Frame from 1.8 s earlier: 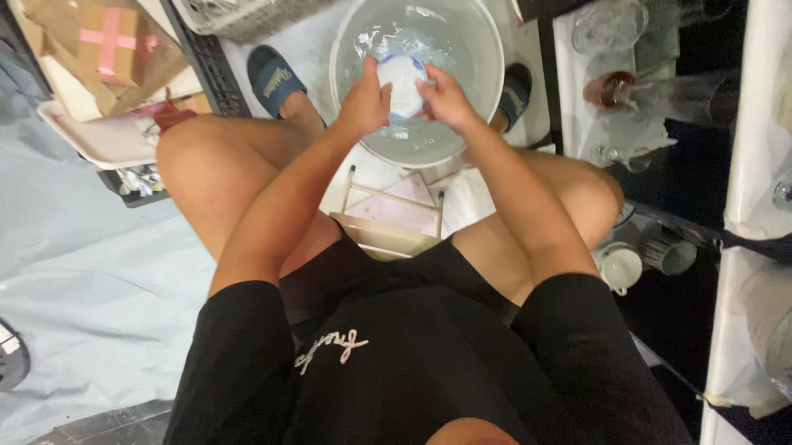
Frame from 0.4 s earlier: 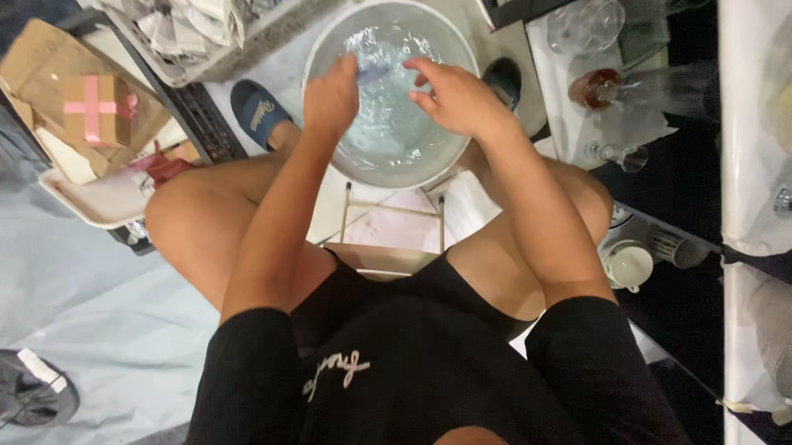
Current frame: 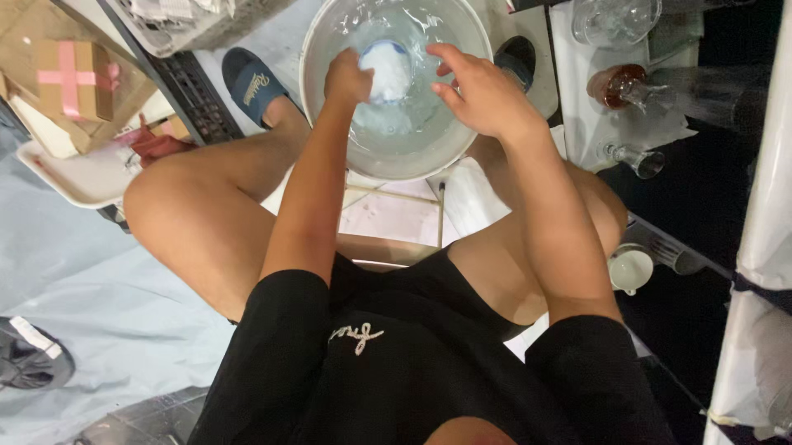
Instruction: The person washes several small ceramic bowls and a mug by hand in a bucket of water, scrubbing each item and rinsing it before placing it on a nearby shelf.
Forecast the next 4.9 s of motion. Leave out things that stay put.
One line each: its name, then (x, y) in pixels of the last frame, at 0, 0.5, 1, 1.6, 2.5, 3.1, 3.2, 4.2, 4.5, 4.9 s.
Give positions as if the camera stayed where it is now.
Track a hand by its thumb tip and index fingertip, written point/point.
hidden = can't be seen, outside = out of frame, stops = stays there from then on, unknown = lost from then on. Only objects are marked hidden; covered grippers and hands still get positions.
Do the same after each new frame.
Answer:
small blue and white ceramic bowl: (385, 72) (393, 78) (415, 82) (393, 72) (404, 79) (406, 64) (407, 57) (415, 98) (417, 95) (392, 96)
left hand: (373, 70)/(360, 60) (382, 86)/(374, 80) (397, 93)/(386, 87) (376, 71)/(373, 57) (388, 79)/(384, 62) (390, 96)/(382, 43) (386, 95)/(373, 44) (379, 113)/(371, 98) (363, 108)/(371, 98) (368, 91)/(365, 78)
right hand: (439, 91)/(434, 54) (440, 93)/(433, 58) (427, 77)/(428, 23) (411, 70)/(402, 48) (414, 62)/(412, 55) (432, 70)/(408, 46) (439, 63)/(409, 42) (434, 92)/(435, 86) (438, 93)/(438, 83) (417, 83)/(412, 71)

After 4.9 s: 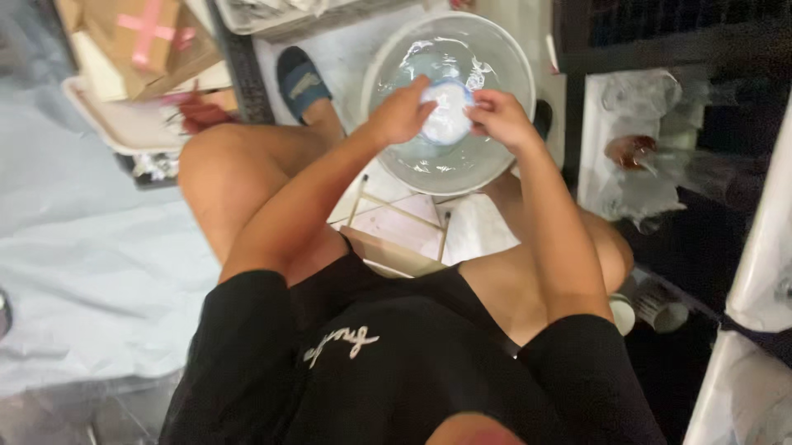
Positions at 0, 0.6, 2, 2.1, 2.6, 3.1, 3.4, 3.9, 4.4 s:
small blue and white ceramic bowl: (447, 111) (459, 117) (462, 112) (462, 110) (458, 106) (464, 89) (459, 61) (449, 116) (433, 119)
left hand: (433, 99)/(432, 88) (449, 106)/(449, 95) (451, 124)/(447, 83) (451, 119)/(447, 84) (446, 114)/(447, 81) (424, 119)/(451, 71) (425, 127)/(448, 77) (421, 125)/(428, 114) (425, 109)/(432, 82)
right hand: (468, 107)/(464, 98) (471, 126)/(483, 93) (469, 119)/(469, 105) (469, 115)/(468, 107) (473, 106)/(467, 104) (480, 99)/(472, 76) (474, 73)/(471, 53) (455, 104)/(455, 95) (444, 116)/(439, 107)

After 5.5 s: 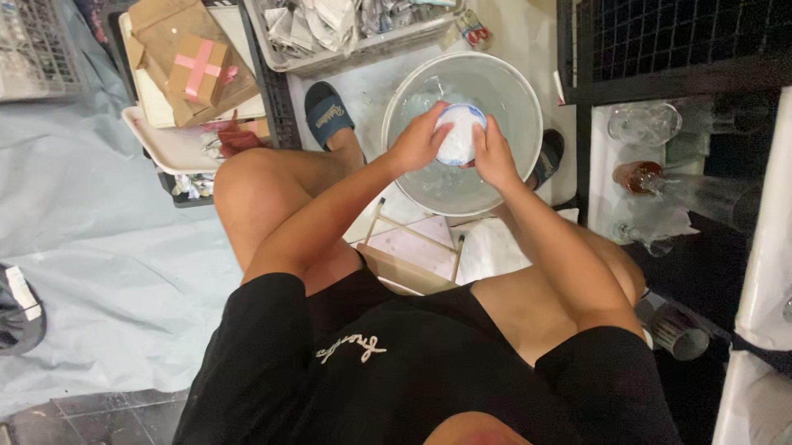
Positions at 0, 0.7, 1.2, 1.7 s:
small blue and white ceramic bowl: (459, 135) (454, 134) (478, 117) (497, 99)
left hand: (448, 131)/(451, 111) (441, 132)/(452, 105) (419, 139)/(441, 108) (440, 151)/(437, 101)
right hand: (474, 129)/(472, 123) (469, 131)/(462, 124) (504, 128)/(497, 104) (501, 122)/(508, 98)

